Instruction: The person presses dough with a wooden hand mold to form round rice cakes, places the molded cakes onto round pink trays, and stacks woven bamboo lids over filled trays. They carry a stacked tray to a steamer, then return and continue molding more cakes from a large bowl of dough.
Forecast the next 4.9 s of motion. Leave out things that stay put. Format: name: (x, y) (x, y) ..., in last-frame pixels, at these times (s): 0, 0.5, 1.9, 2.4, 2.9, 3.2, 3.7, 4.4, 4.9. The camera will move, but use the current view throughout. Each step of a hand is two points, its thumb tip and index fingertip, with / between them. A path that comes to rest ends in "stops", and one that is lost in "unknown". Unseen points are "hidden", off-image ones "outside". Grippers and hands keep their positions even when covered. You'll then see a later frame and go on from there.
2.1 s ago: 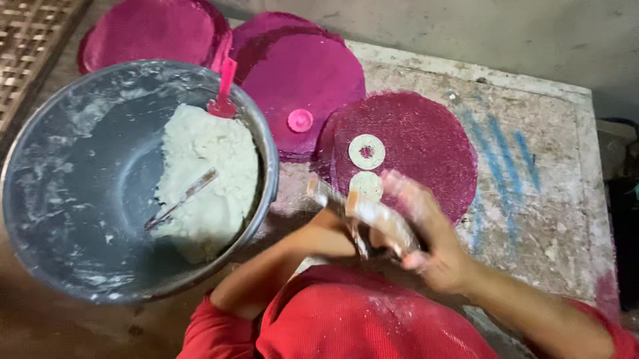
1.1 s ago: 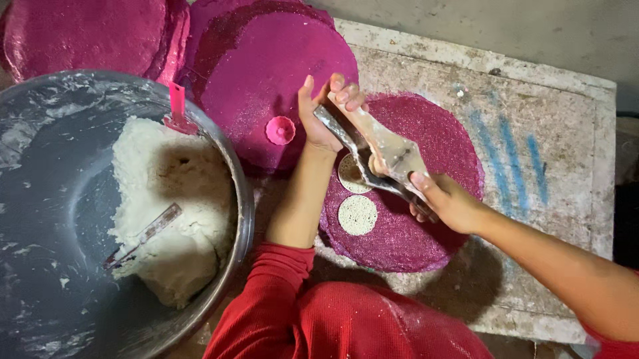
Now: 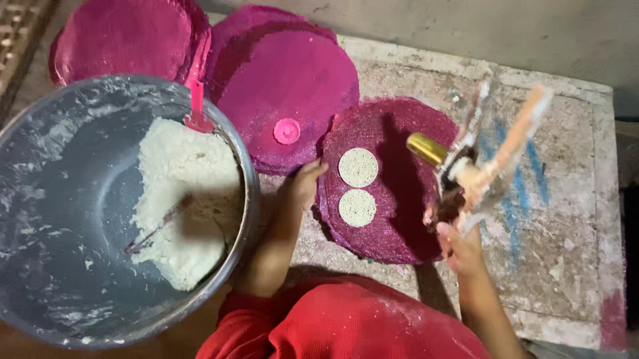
wooden dough press with brass nozzle: (469, 175) (509, 221) (390, 172) (366, 150) (364, 135) (367, 149) (372, 136) (483, 158) (495, 188)
thin white ring mold: (358, 168) (358, 168) (358, 168) (358, 168) (358, 168) (358, 168) (358, 168) (356, 166) (372, 116)
left hand: (325, 162)/(326, 152) (360, 223)/(328, 177) (303, 96)/(353, 91) (294, 101)/(311, 106) (299, 85)/(312, 92) (307, 96)/(321, 103) (305, 86)/(321, 93) (351, 191)/(356, 138) (412, 193)/(427, 124)
right hand: (441, 228)/(447, 198) (476, 270)/(473, 231) (432, 178)/(415, 210) (400, 158)/(415, 194) (393, 150)/(407, 175) (400, 155)/(414, 189) (400, 146)/(412, 168) (498, 202)/(456, 198) (474, 239)/(471, 247)

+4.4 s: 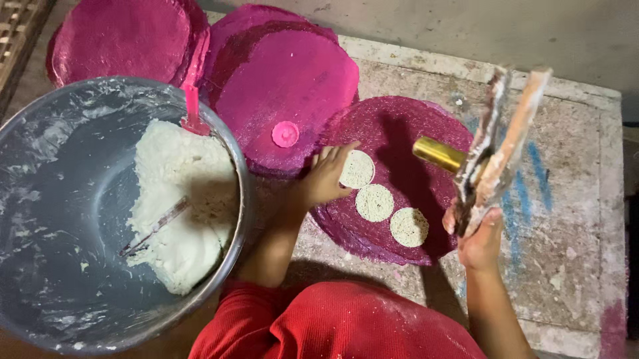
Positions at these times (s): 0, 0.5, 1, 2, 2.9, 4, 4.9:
wooden dough press with brass nozzle: (484, 165) (496, 195) outside (5, 242) outside outside (65, 246)
thin white ring mold: (355, 169) (369, 114) stops
flat wooden spatula stick: (155, 226) (155, 226) (155, 226) (155, 226) (155, 226) (150, 249) (19, 251)
left hand: (350, 194)/(355, 140) (411, 199)/(428, 129) (305, 335)/(311, 319) (68, 243)/(40, 226) (11, 249)/outside (24, 244)/outside (100, 253)/(66, 229)
right hand: (498, 210)/(456, 204) (473, 246)/(470, 253) outside/(383, 330) (68, 201)/(52, 185) (128, 196)/(116, 186) (177, 234)/(186, 230) (64, 234)/(67, 223)

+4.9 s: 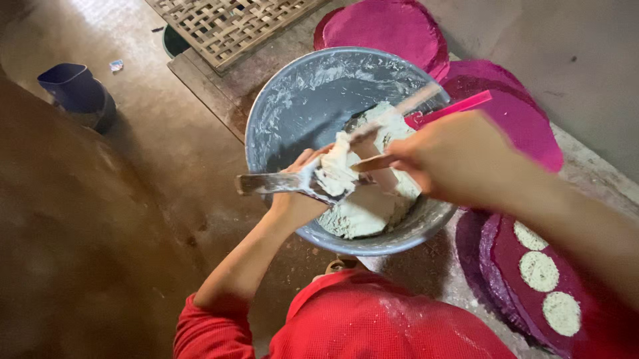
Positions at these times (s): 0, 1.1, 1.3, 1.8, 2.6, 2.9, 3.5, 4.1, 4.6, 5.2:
wooden dough press with brass nozzle: (329, 172) (338, 160) (333, 163) (299, 120) (329, 164) (299, 156) (291, 145) (304, 125) (358, 159) outside
flat wooden spatula stick: (371, 164) (360, 160) (358, 167) (338, 175) (344, 166) (357, 169) (348, 154) (338, 142) (331, 182) (322, 226)
left hand: (345, 190)/(340, 161) (358, 176)/(352, 141) (348, 174)/(339, 141) (311, 139)/(291, 105) (341, 178)/(336, 144) (324, 177)/(322, 158) (316, 162)/(306, 138) (317, 139)/(296, 107) (358, 196)/(360, 170) outside/(527, 355)
right hand: (396, 169)/(394, 162) (400, 175)/(392, 167) (392, 174)/(386, 168) (378, 190)/(368, 169) (364, 182)/(369, 177) (423, 180)/(411, 178) (391, 174)/(387, 167) (368, 171)/(360, 149) (443, 200)/(442, 143) outside

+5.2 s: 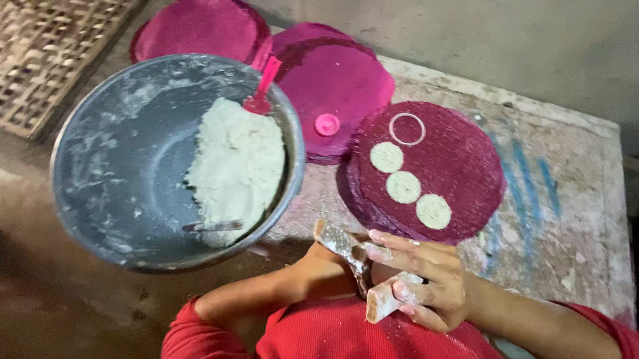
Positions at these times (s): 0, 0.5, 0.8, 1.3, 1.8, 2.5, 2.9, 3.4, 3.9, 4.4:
wooden dough press with brass nozzle: (369, 274) (469, 198) (538, 229) (527, 216) (503, 215) (426, 169) (398, 158) (398, 146) (404, 149) (393, 149)
thin white ring mold: (407, 129) (407, 129) (407, 129) (407, 129) (381, 179) (387, 169) stops
round dark pink mesh tray: (429, 172) (429, 172) (425, 176) (427, 172) (426, 156) stops
left hand: (373, 274)/(382, 248) (429, 194)/(451, 169) (383, 128)/(378, 127) (375, 197)/(362, 188) (384, 207)/(386, 194) (357, 110)/(385, 107) (332, 113)/(346, 113) (344, 102)/(356, 105) (346, 109)/(359, 112) (339, 103)/(361, 104)
right hand: (405, 297)/(398, 273) (502, 277)/(467, 231) (496, 275)/(506, 261) (488, 272)/(494, 270) (470, 268)/(477, 252) (467, 178)/(448, 214) (428, 166)/(440, 208) (428, 161)/(434, 187) (431, 160)/(444, 192) (426, 167)/(425, 187)

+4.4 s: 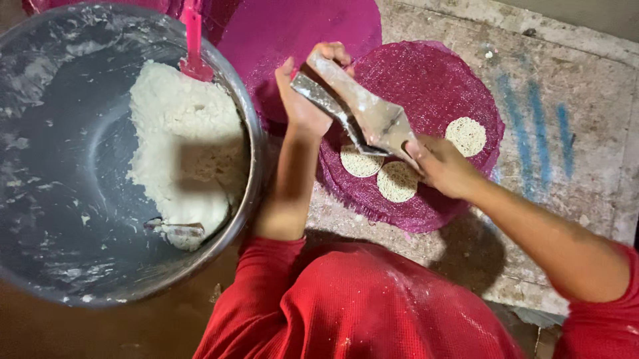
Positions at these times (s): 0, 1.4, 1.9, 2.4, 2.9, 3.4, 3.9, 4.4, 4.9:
wooden dough press with brass nozzle: (371, 122) (460, 128) (377, 87) (382, 84) (373, 94) (348, 153) (268, 348) (62, 248) outside
thin white ring mold: (361, 158) (365, 116) (351, 99) stops
flat wooden spatula stick: (175, 227) (175, 227) (175, 227) (175, 227) (175, 227) (175, 227) (175, 227) (166, 210) (157, 194)
left hand: (296, 63)/(326, 63) (362, 112)/(355, 77) (275, 33)/(308, 46) (298, 39)/(320, 51) (292, 48)/(316, 60) (372, 199)/(366, 140) (256, 312)/(270, 292) (27, 312)/(87, 255) (30, 210)/outside
right hand: (413, 144)/(412, 161) (491, 165)/(451, 170) (412, 93)/(429, 134) (416, 86)/(436, 115) (413, 97)/(424, 122) (429, 192)/(430, 150) outside/(325, 327) (143, 103)/(93, 126) (182, 192)/(183, 182)

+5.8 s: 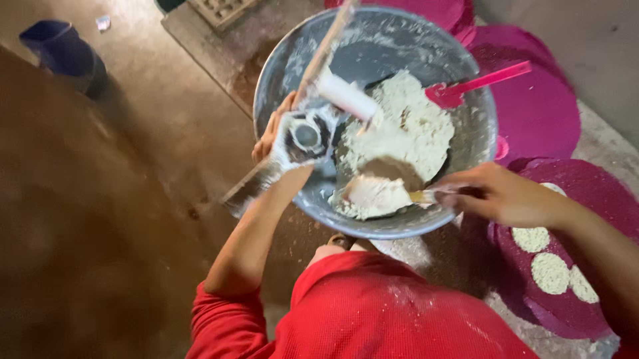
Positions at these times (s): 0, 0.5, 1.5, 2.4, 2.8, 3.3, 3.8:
wooden dough press with brass nozzle: (305, 128) (361, 159) (348, 148) (350, 143) (324, 123) (326, 104) (373, 129)
flat wooden spatula stick: (419, 196) (410, 188) (383, 162) (382, 155) (354, 98) (374, 128) hidden
left hand: (320, 133)/(303, 102) (382, 176)/(381, 145) (352, 152)/(355, 118) (367, 165)/(363, 109) (345, 125)/(316, 92) (331, 123)/(322, 86) (366, 171)/(371, 163)
right hand: (441, 199)/(430, 196) (415, 178)/(409, 170) (418, 170)/(414, 162) (414, 170)/(411, 162) (401, 144)/(393, 113) (390, 151)/(383, 127) (446, 169)/(443, 121)

